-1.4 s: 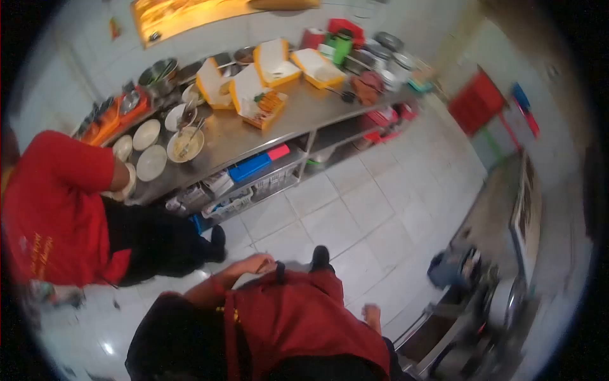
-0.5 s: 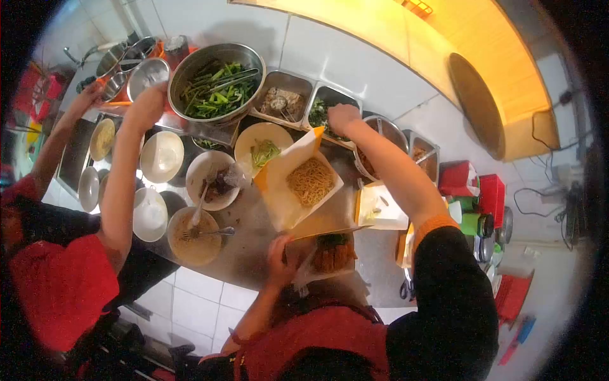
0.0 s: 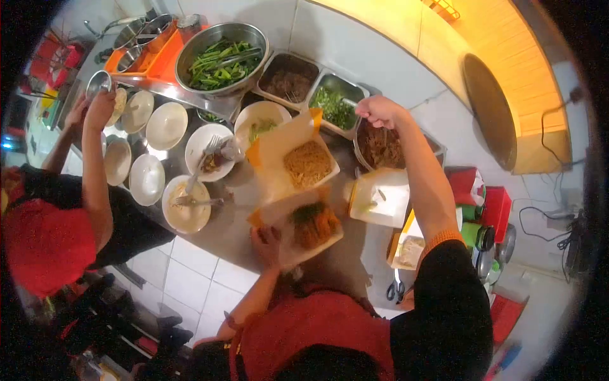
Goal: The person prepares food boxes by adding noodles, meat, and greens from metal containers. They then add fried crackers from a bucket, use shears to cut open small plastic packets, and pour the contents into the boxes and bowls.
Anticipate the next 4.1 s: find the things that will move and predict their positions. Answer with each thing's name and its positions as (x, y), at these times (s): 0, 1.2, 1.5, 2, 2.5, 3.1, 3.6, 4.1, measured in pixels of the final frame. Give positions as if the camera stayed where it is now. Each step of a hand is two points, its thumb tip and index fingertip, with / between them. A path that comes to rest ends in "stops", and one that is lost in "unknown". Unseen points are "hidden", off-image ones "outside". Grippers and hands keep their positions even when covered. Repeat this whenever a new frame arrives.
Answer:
yellow takeout box with fried cutlet: (300, 229) (302, 213) (297, 212) (297, 215) (290, 215) (297, 214) (306, 207) (304, 214)
metal scallion spoon: (346, 101) (371, 137) (338, 110) stops
metal fried-shallot spoon: hidden (433, 154) (433, 154) (415, 152) (416, 162) (456, 162) (353, 229) (337, 232)
left hand: (263, 223)/(267, 225) (275, 227)/(274, 220) (273, 226)/(273, 219) (276, 224)/(276, 221) (269, 224)/(269, 222) (270, 224)/(271, 218) (272, 221)/(268, 211) (279, 232)/(272, 220)
right hand: (362, 111)/(358, 115) (390, 171)/(383, 167) (400, 116)/(401, 116) (424, 138)/(423, 138) (428, 167)/(426, 164) (463, 169)/(457, 170) (366, 231)/(363, 229) (343, 241)/(336, 240)

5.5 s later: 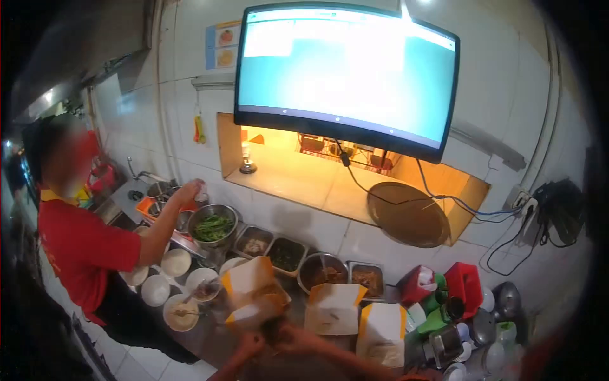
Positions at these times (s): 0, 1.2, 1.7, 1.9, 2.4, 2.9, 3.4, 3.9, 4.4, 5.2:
yellow takeout box with fried cutlet: (261, 320) (265, 339) (302, 191) hidden hidden hidden hidden hidden hidden hidden
yellow takeout box with noodles: (253, 281) (253, 281) (253, 281) (253, 281) (253, 281) (256, 291) (252, 323) (252, 321) (245, 324) (245, 324)
left hand: (264, 336)/(261, 340) (241, 337)/(241, 338) (273, 184)/(269, 179) unknown
right hand: (294, 329)/(293, 323) (297, 337)/(299, 331) (339, 189)/(338, 186) unknown

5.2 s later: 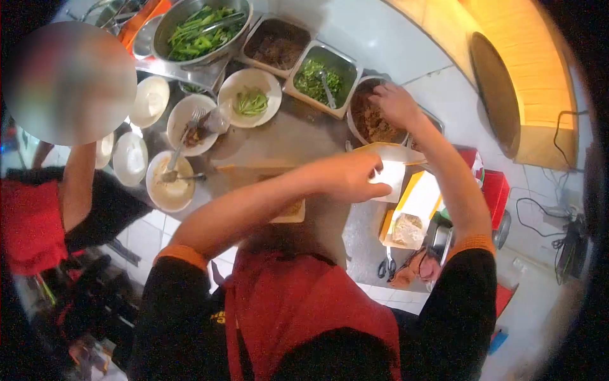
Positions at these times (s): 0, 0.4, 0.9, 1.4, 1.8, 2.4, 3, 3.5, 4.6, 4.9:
yellow takeout box with noodles: (266, 186) (266, 186) (269, 190) (268, 192) (268, 192) (280, 178) stops
metal minced-meat spoon: (379, 98) (396, 107) (394, 114) (389, 113) (390, 114) (404, 102) (312, 180) (394, 166) (294, 191) (385, 133)
left hand: (379, 186)/(371, 168) (283, 224)/(271, 224) (263, 225)/(252, 227) (235, 209)/(211, 200) (220, 202)/(201, 199) (239, 196)/(238, 200) (252, 202)/(247, 198) (252, 201)/(247, 193) (250, 202)/(245, 192) (246, 202)/(242, 190)
right hand: (384, 102)/(379, 95) (409, 108)/(411, 108) (401, 119)/(401, 118) (395, 119)/(396, 116) (406, 123)/(400, 118) (426, 118)/(418, 112) (325, 210)/(323, 191) (395, 202)/(386, 187) (312, 221)/(311, 200) (417, 160)/(411, 145)

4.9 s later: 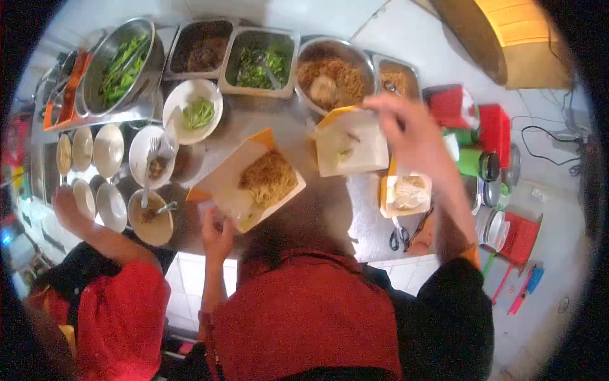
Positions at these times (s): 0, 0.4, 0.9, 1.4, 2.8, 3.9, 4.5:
yellow takeout box with noodles: (249, 183) (249, 183) (252, 158) (250, 157) (270, 208) (257, 205) (270, 201)
metal minced-meat spoon: (338, 96) (339, 76) (356, 60) (287, 145) (321, 80) stops
left hand: (226, 215)/(218, 204) (229, 217)/(225, 204) (227, 192)/(227, 197) (227, 190)/(228, 194) (218, 218)/(213, 204) (228, 211)/(217, 200) (235, 208)/(237, 206)
right hand: (380, 117)/(368, 102) (351, 69)/(354, 77) (395, 65)/(381, 74) (305, 177)/(301, 165) (318, 226)/(320, 208) outside (404, 92)/(407, 89)

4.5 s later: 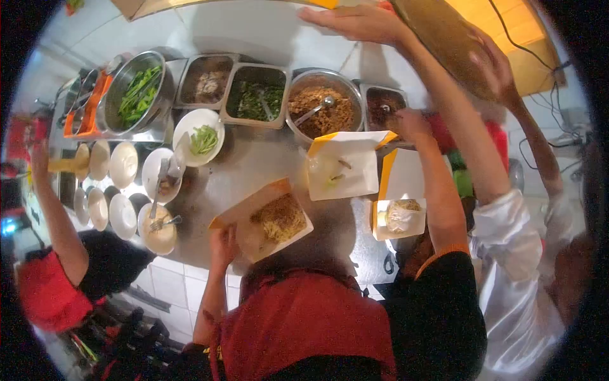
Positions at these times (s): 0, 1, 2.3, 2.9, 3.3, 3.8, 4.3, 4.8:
yellow takeout box with noodles: (265, 221) (236, 173) (241, 182) (250, 190) (255, 189) (256, 187) (251, 192) (255, 191)
metal scallion spoon: (265, 105) (254, 110) (261, 102) stops
metal fried-shallot spoon: (388, 111) hidden (381, 117) (377, 114) (384, 119) (397, 108) (284, 176) (403, 115)
left hand: (233, 226)/(235, 225) (215, 194)/(221, 197) (217, 202)/(218, 203) (226, 210)/(224, 217) (232, 208)/(232, 211) (233, 206)/(233, 209) (234, 215)/(233, 212) outside
right hand: (394, 118)/(398, 114) (270, 107)/(270, 109) (380, 106)/(390, 106) (381, 118)/(386, 120) (390, 121)/(388, 122) (414, 121)/(407, 122) (295, 191)/(293, 179) (406, 139)/(403, 130)

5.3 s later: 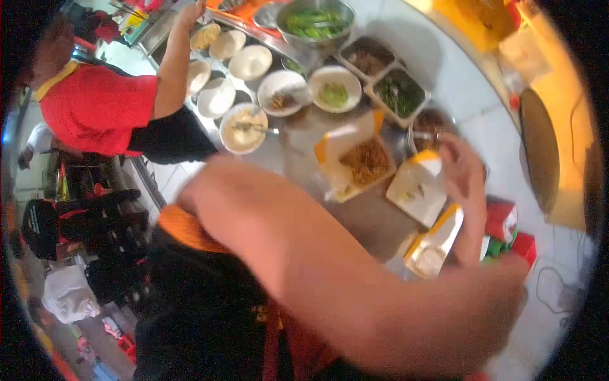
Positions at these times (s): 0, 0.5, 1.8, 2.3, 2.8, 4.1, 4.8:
steel bowl of leafy greens: (316, 21) (310, 20) (359, 240) (361, 229) (365, 229) (362, 237) (361, 254)
metal tongs: (318, 23) (313, 22) (359, 251) (361, 241) (370, 250) (370, 230) (369, 264)
left hand: (434, 287)/(460, 268) (287, 24)/(290, 29) (328, 232)/(322, 239) (332, 222)/(327, 228) (335, 229)/(330, 230) (418, 211)/(419, 214) (425, 210)/(428, 206)
right hand: (444, 151)/(446, 137) (321, 20)/(321, 11) (364, 276)/(367, 256) (362, 261)/(366, 240) (383, 273)/(387, 254) (379, 250)/(380, 237) (370, 278)/(375, 265)

